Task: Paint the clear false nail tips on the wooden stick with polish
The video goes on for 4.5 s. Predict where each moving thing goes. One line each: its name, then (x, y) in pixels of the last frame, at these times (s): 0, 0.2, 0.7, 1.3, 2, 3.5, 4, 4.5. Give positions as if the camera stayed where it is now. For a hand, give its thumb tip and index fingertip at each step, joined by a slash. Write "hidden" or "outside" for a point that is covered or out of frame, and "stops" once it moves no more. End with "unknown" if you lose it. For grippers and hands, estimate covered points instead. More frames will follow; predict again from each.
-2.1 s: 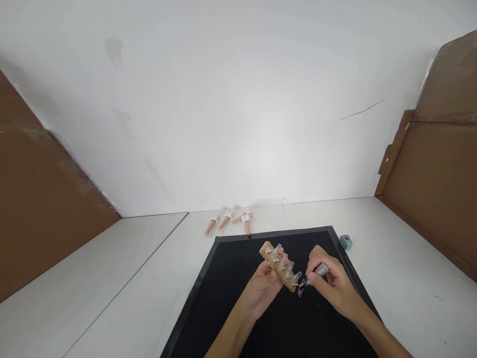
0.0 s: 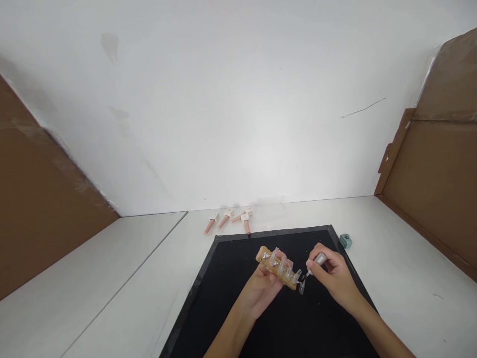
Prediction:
silver polish cap with brush: (317, 263) (318, 260) (318, 266) (323, 263) (358, 225) (357, 228) (340, 232) (323, 257)
left hand: (272, 275)/(275, 255) (272, 278)/(277, 258) (268, 268)/(273, 250) (269, 267)/(273, 249) (277, 266)/(281, 248) (279, 264)/(284, 248) (278, 256)/(288, 247) (278, 258)/(289, 254)
right hand: (307, 259)/(312, 270) (307, 256)/(313, 268) (307, 262)/(309, 271) (315, 258)/(315, 268) (351, 220)/(354, 230) (352, 225)/(354, 231) (334, 224)/(334, 233) (321, 265)/(317, 262)

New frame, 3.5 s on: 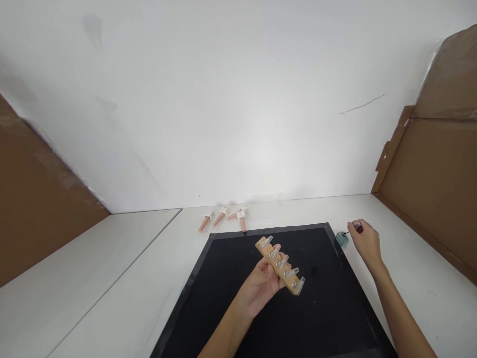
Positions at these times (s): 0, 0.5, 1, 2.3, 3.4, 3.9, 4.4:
wooden stick with clear nail tips: (279, 266) (277, 264) (278, 268) (282, 271) (286, 262) (287, 260) (292, 265)
silver polish cap with brush: (355, 227) (337, 231) (318, 258) (312, 264) (318, 241) (320, 253) (322, 259)
left hand: (271, 265)/(277, 247) (270, 256)/(281, 247) (270, 259)/(282, 254) (272, 268)/(282, 256) (288, 262)/(295, 250) (286, 263)/(293, 253) (292, 268)/(299, 258)
right hand: (350, 223)/(352, 230) (330, 223)/(331, 232) (315, 267)/(311, 264) (310, 274)/(304, 271) (319, 238)/(313, 244) (322, 238)/(316, 256) (321, 247)/(318, 267)

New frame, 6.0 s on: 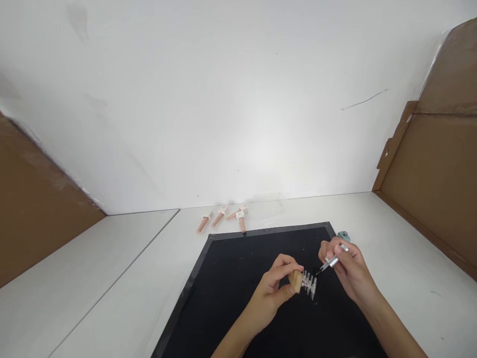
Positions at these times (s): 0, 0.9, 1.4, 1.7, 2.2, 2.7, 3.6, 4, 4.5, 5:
wooden stick with clear nail tips: (297, 280) (297, 282) (294, 272) (294, 271) (294, 271) (296, 276) (297, 298) (296, 299) (292, 298) (292, 297)
silver polish cap with brush: (335, 259) (333, 260) (333, 253) (330, 255) (327, 257) (327, 257) (323, 258) (324, 258) (327, 256) (333, 261)
left hand: (298, 286)/(306, 272) (299, 288)/(306, 273) (298, 278)/(302, 267) (298, 276)/(302, 262) (298, 275)/(301, 257) (295, 276)/(302, 260) (288, 278)/(305, 281) (287, 278)/(305, 279) (282, 283)/(299, 279) (281, 291)/(297, 275)
right hand: (334, 243)/(331, 265) (332, 243)/(328, 265) (333, 251)/(326, 257) (328, 254)/(321, 259) (324, 257)/(317, 262) (325, 256)/(318, 261) (319, 264)/(309, 257) (321, 263)/(311, 258) (323, 260)/(316, 255) (337, 259)/(323, 266)

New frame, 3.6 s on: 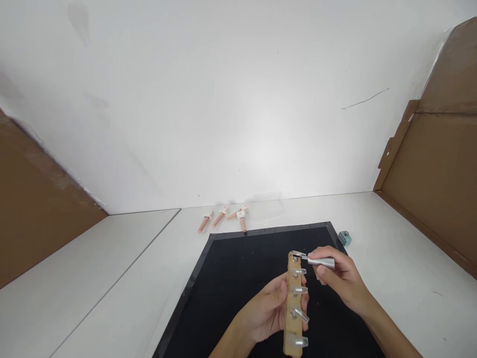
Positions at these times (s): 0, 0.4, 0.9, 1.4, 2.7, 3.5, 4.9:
wooden stick with clear nail tips: (294, 301) (293, 302) (289, 301) (288, 300) (292, 287) (291, 289) (293, 292)
silver polish cap with brush: (320, 262) (321, 261) (324, 260) (330, 265) (321, 275) (322, 272) (323, 271)
left hand: (285, 281)/(303, 284) (284, 281)/(302, 281) (279, 286)/(297, 282) (277, 294)/(294, 278) (285, 291)/(300, 274) (284, 292)/(299, 277) (284, 286)/(296, 273)
right hand: (316, 267)/(306, 260) (318, 266)/(308, 261) (321, 263)/(313, 258) (334, 263)/(320, 269) (327, 283)/(309, 282) (328, 277)/(310, 279) (327, 276)/(310, 274)

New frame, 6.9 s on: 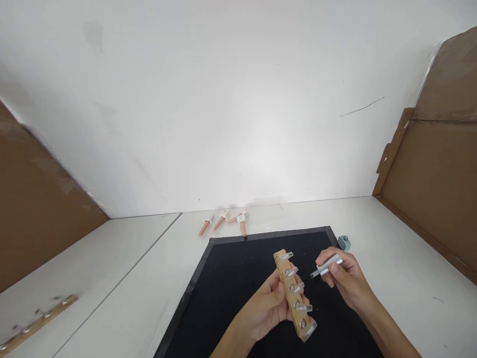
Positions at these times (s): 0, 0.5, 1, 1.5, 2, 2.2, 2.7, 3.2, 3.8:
wooden stick with clear nail tips: (292, 293) (294, 289) (291, 294) (289, 277) (286, 272) (289, 274) (291, 276) (291, 278) (286, 284)
silver polish cap with brush: (329, 265) (319, 277) (328, 263) (323, 246) (329, 235) (351, 226) (357, 230) (351, 233) (350, 238)
left hand: (284, 285)/(294, 275) (285, 279)/(296, 269) (279, 282)/(292, 273) (282, 273)/(286, 262) (280, 267)/(282, 257) (281, 268)/(284, 258) (283, 270)/(286, 260) (284, 271)/(286, 261) (284, 280)/(279, 270)
right hand: (327, 263)/(315, 269) (321, 276)/(309, 280) (325, 261)/(317, 267) (323, 246)/(314, 245) (328, 238)/(323, 232) (350, 227)/(350, 228) (354, 232)/(354, 234) (349, 235)/(347, 236) (337, 277)/(331, 270)

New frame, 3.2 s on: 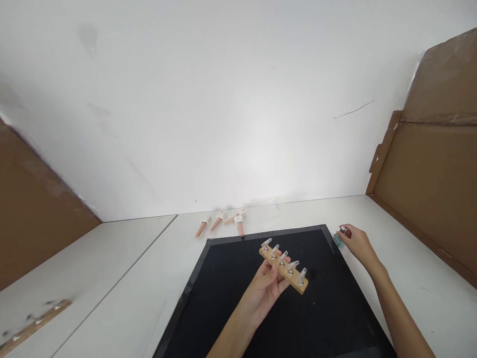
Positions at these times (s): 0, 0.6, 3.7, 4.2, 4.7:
wooden stick with clear nail tips: (33, 328) (33, 328) (33, 328) (5, 349) (160, 273)
left hand: (278, 262)/(280, 254) (277, 270)/(274, 262) outside outside outside
right hand: (338, 230)/(338, 231) (326, 266)/(321, 260) unknown

